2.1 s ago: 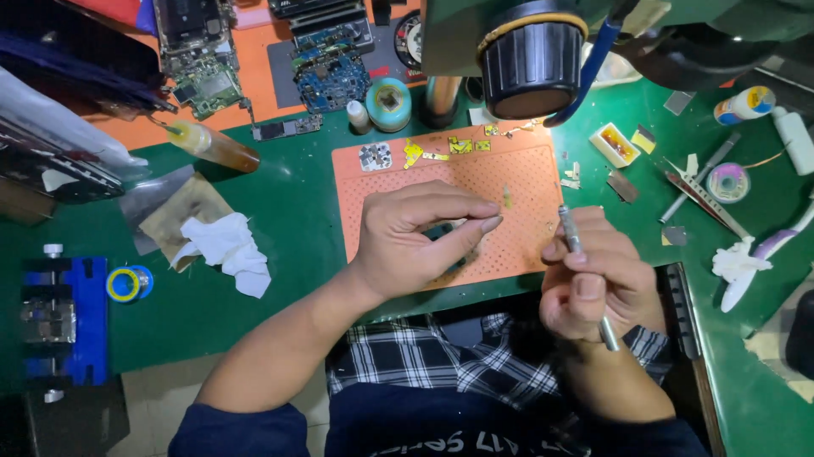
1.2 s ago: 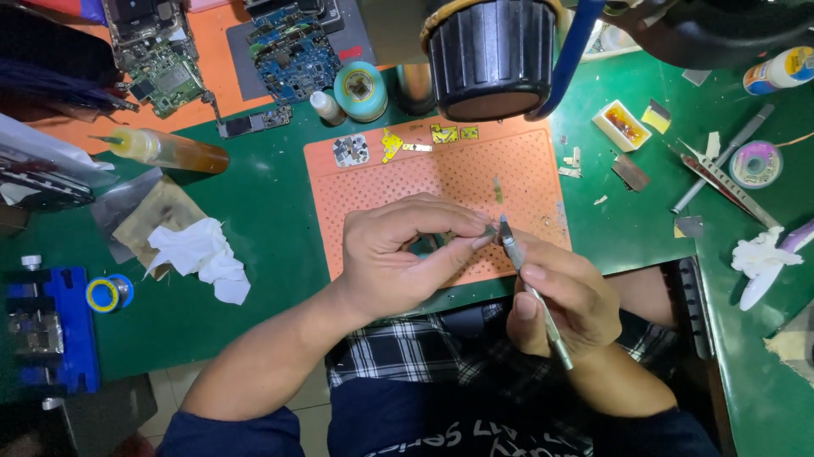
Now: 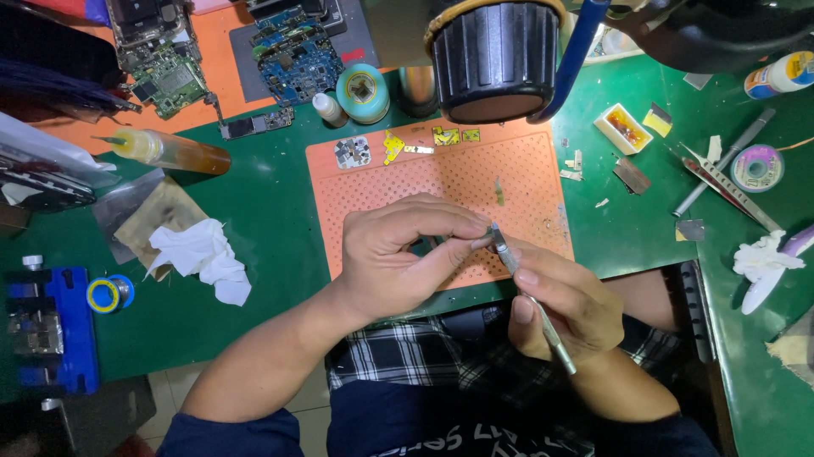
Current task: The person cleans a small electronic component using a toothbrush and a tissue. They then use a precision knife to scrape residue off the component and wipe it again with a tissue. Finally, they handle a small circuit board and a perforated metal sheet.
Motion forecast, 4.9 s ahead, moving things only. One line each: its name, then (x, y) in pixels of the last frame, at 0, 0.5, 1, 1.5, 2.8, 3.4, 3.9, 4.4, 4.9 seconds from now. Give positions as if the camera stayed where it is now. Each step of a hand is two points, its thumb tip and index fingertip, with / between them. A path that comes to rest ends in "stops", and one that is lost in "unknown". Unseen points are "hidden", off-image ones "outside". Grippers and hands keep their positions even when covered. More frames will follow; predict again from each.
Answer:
silver precision knife: (529, 294) (528, 295) (525, 296) (533, 299) (513, 318) (521, 315) (557, 304) (546, 313) (536, 315)
small square gray chip: (491, 234) (492, 235) (490, 235) (493, 237) (489, 236) (490, 238) (486, 233) (485, 247) (485, 250)
left hand: (483, 236)/(478, 230) (483, 238)/(478, 235) (481, 236)/(480, 233) (485, 242)/(481, 236) (479, 249)/(471, 246) (481, 250)/(476, 249) (480, 243)/(469, 234) (482, 252)/(471, 243) (482, 245)/(474, 246)
right hand: (515, 300)/(516, 275) (515, 305)/(512, 280) (513, 304)/(512, 278) (525, 308)/(525, 281) (494, 316)/(500, 290) (502, 313)/(507, 289) (546, 311)/(546, 279) (541, 323)/(533, 287) (532, 325)/(518, 289)

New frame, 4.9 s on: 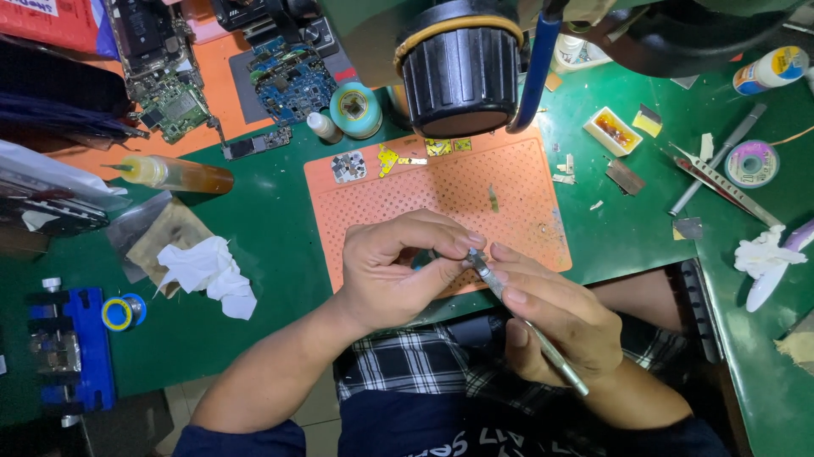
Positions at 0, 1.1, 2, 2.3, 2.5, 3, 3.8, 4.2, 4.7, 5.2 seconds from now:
silver precision knife: (525, 319) (534, 321) (507, 326) (508, 325) (513, 322) (542, 315) (530, 323) (533, 323) (551, 308) (524, 328)
right hand: (521, 329)/(506, 294) (532, 334)/(518, 296) (488, 324)/(492, 303) (488, 324)/(495, 300) (496, 315)/(501, 297) (530, 321)/(529, 286) (521, 327)/(509, 291) (523, 327)/(511, 292) (537, 315)/(542, 280) (503, 325)/(506, 295)

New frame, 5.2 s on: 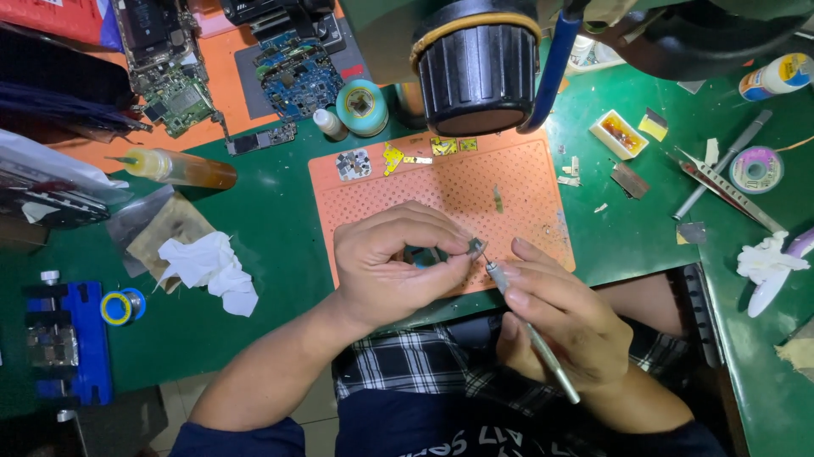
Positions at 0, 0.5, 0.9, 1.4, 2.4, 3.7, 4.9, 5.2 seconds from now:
silver precision knife: (529, 329) (509, 324) (509, 323) (526, 314) (551, 323) (539, 320) (514, 332) (518, 332)
right hand: (508, 326)/(512, 296) (488, 323)/(492, 298) (490, 325)/(493, 300) (508, 313)/(512, 288) (547, 330)/(534, 292) (531, 327)/(520, 292) (499, 330)/(498, 301) (505, 327)/(503, 302)

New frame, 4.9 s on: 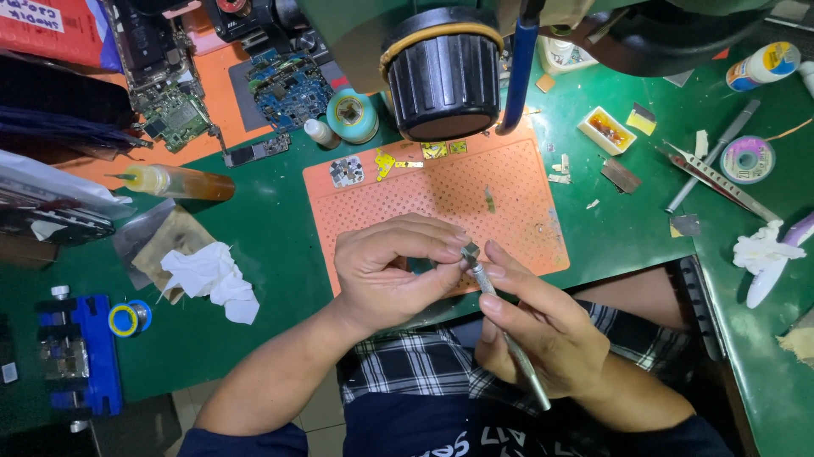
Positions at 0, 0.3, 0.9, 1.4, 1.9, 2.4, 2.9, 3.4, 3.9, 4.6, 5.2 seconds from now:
silver precision knife: (505, 330) (508, 330) (521, 318) (506, 331) (521, 318) (556, 310) (522, 323) (508, 321) (510, 319) (523, 308) (530, 322)
right hand: (490, 328)/(487, 299) (495, 325)/(492, 300) (506, 308)/(502, 286) (491, 334)/(489, 301) (507, 311)/(504, 286) (543, 314)/(541, 278) (507, 319)/(506, 293) (491, 315)/(490, 294) (494, 315)/(493, 295) (509, 303)/(505, 282) (522, 327)/(509, 292)

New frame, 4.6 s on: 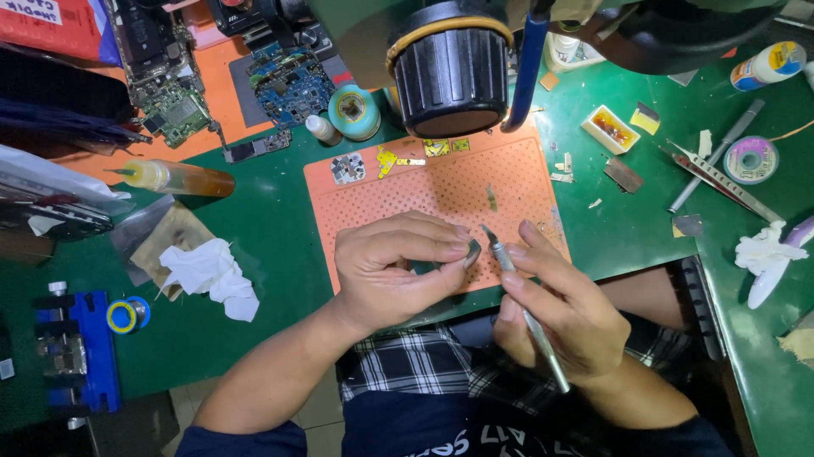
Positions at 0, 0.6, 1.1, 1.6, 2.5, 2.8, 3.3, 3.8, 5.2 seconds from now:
silver precision knife: (525, 307) (533, 322) (527, 323) (561, 310) (512, 324) (530, 309) (537, 322) (528, 324) (554, 271)
left hand: (471, 260)/(459, 256) (473, 264)/(458, 256) (475, 264)/(461, 257) (476, 247)/(464, 242) (467, 250)/(454, 254) (469, 255)/(454, 257) (471, 255)/(456, 250) (471, 254)/(459, 252) (465, 238)/(461, 226)
right hand: (511, 303)/(507, 281) (524, 327)/(511, 291) (515, 329)/(502, 293) (552, 316)/(546, 283) (493, 324)/(488, 292) (515, 299)/(511, 280) (526, 327)/(516, 288) (517, 325)/(504, 289) (493, 289)/(515, 268)

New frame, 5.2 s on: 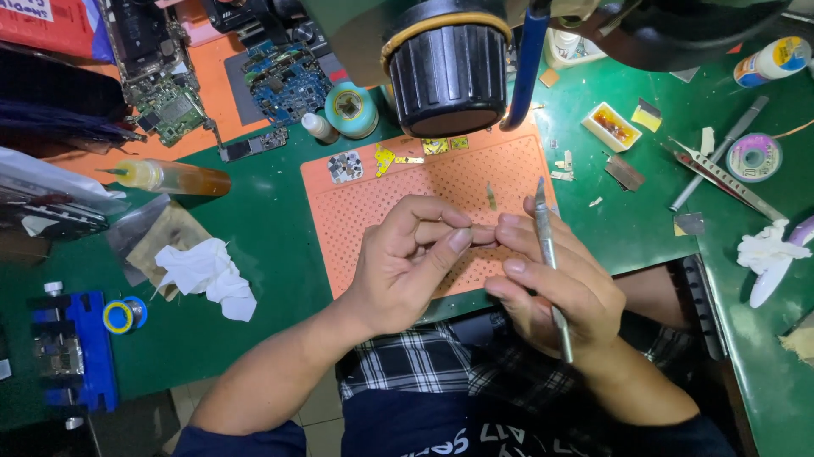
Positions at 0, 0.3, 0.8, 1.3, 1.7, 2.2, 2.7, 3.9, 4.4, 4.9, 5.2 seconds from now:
silver precision knife: (553, 270) (535, 262) (544, 262) (551, 262) (560, 266) (658, 222) (593, 213) (577, 200) (584, 203) stops
small square gray chip: (472, 235) (476, 241) (482, 251) (486, 253) (492, 257) (451, 210) (455, 243) (488, 256) (510, 279) stops
left hand: (463, 237)/(459, 224) (468, 250)/(479, 199) (474, 250)/(439, 159) (478, 268)/(423, 154) (490, 275)/(431, 161) (451, 221)/(373, 125) (459, 249)/(389, 149) (483, 271)/(429, 169) (501, 292)/(454, 179) stops
right hand: (492, 289)/(514, 268) (479, 271)/(497, 270) (490, 265)/(511, 269) (503, 267)/(520, 269) (505, 269)/(528, 270) (653, 243)/(655, 243) (572, 200)/(577, 188) (561, 220)/(572, 195) (516, 287)/(521, 269) stops

